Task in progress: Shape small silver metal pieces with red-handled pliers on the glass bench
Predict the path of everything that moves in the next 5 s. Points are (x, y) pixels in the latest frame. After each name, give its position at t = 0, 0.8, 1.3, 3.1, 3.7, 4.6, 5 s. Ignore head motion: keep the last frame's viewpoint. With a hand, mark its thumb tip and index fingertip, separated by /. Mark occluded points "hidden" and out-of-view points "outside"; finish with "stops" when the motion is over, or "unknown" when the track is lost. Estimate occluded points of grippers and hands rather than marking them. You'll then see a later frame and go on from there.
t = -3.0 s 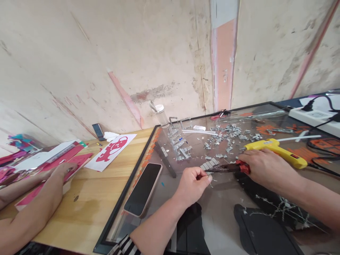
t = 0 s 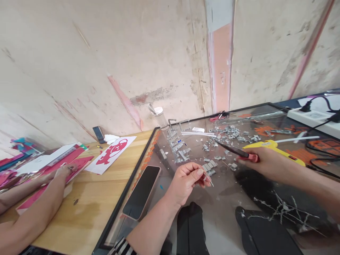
red-handled pliers: hidden (227, 173) (234, 163) hidden (238, 161) stops
small silver wire piece: (208, 178) (213, 184) (215, 170) (199, 164) (202, 165) (207, 172) (205, 170)
left hand: (204, 170)/(205, 176) (212, 177)/(211, 182) (212, 174)/(213, 175) (200, 166)/(197, 166) (202, 167)/(199, 168) (208, 172)/(202, 172) (208, 172)/(201, 171)

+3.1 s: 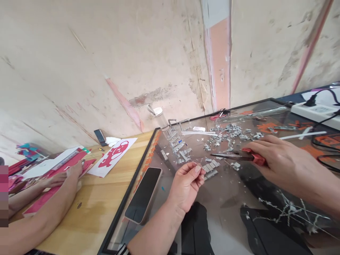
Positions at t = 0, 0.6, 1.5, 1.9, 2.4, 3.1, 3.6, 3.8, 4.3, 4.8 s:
red-handled pliers: hidden (241, 160) (243, 159) (242, 160) (243, 158) (240, 169) (242, 154) stops
small silver wire piece: (200, 166) (203, 167) (209, 173) (206, 171) (207, 169) (202, 168) (202, 164) (204, 168) (205, 170) (205, 170)
left hand: (201, 168)/(198, 167) (203, 168)/(200, 170) (209, 174)/(204, 173) (210, 174)/(202, 172) (208, 172)/(209, 169) (201, 170)/(204, 170) (201, 166)/(201, 164) (205, 169)/(204, 167) (206, 170)/(205, 168) (206, 171)/(204, 170)

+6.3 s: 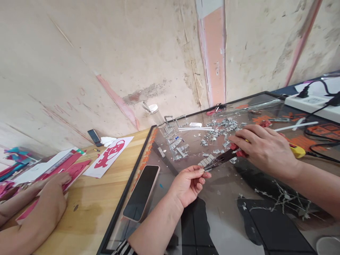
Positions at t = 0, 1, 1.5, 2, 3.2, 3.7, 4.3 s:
small silver wire piece: (205, 171) (206, 169) (206, 163) (201, 161) (193, 158) (196, 160) (196, 161)
left hand: (203, 172)/(201, 169) (206, 170)/(207, 170) (205, 170)/(206, 160) (203, 165)/(201, 161) (193, 159)/(195, 163) (195, 161)/(194, 164) (193, 162)/(195, 164)
right hand: (241, 143)/(231, 139) (247, 148)/(245, 154) (248, 151)/(245, 157) (248, 151)/(243, 155) unknown

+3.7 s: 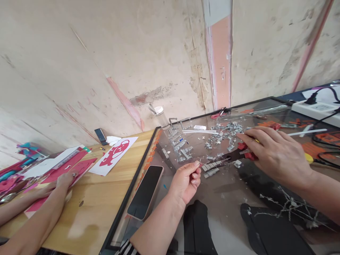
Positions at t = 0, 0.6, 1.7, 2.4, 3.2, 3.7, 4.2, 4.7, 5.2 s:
red-handled pliers: (241, 153) (237, 152) (240, 154) (240, 155) (238, 156) (241, 169) (247, 150) (242, 161) (242, 162)
small silver wire piece: (201, 162) (201, 163) (205, 169) (207, 171) (196, 159) (197, 161) stops
left hand: (200, 163)/(199, 166) (198, 164)/(199, 166) (202, 169)/(203, 171) (204, 170)/(205, 173) (197, 161)/(198, 165) (194, 165)/(197, 167) (197, 161)/(199, 165) (196, 161)/(198, 164) (194, 159)/(201, 165)
right hand: (251, 146)/(240, 136) (247, 145)/(237, 135) (248, 144)/(237, 136) (245, 145)/(238, 139) (245, 153)/(241, 155) (245, 173)/(249, 176) (256, 148)/(241, 139) (256, 160)/(240, 158) (254, 161)/(245, 165)

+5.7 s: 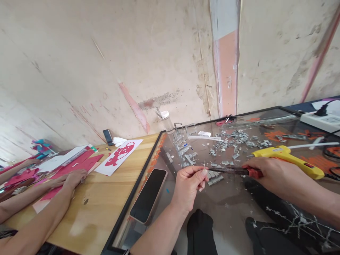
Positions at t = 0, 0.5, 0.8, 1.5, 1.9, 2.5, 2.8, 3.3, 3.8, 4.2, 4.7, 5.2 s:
right hand: (258, 171)/(249, 175) (257, 171)/(245, 171) (259, 171)/(248, 170) (264, 170)/(254, 172) (265, 171)/(252, 170) (263, 165)/(247, 156) (262, 168)/(246, 163) (262, 169)/(247, 166) (262, 166)/(246, 162) (261, 166)/(248, 162) (259, 163)/(247, 159) (261, 164)/(247, 160)

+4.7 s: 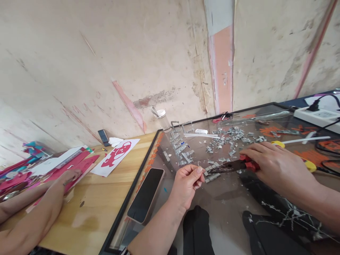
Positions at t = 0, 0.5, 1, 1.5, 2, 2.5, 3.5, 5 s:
red-handled pliers: (243, 164) (243, 165) (243, 165) (245, 177) (246, 157) (243, 157) (241, 161) (234, 164)
small silver wire piece: (201, 167) (201, 167) (201, 167) (204, 172) (198, 166) (205, 173) (206, 175) (195, 165)
left hand: (203, 168)/(203, 173) (203, 168)/(203, 174) (202, 167)/(203, 173) (203, 174)/(204, 182) (198, 167)/(197, 170) (203, 173)/(204, 176) (205, 175)/(204, 177) (194, 164)/(197, 170)
right hand: (254, 159)/(243, 156) (256, 160)/(243, 156) (258, 161)/(243, 156) (252, 182)/(259, 187) (255, 152)/(243, 139) (249, 150)/(239, 138) (245, 153)/(237, 147) (246, 160)/(237, 162)

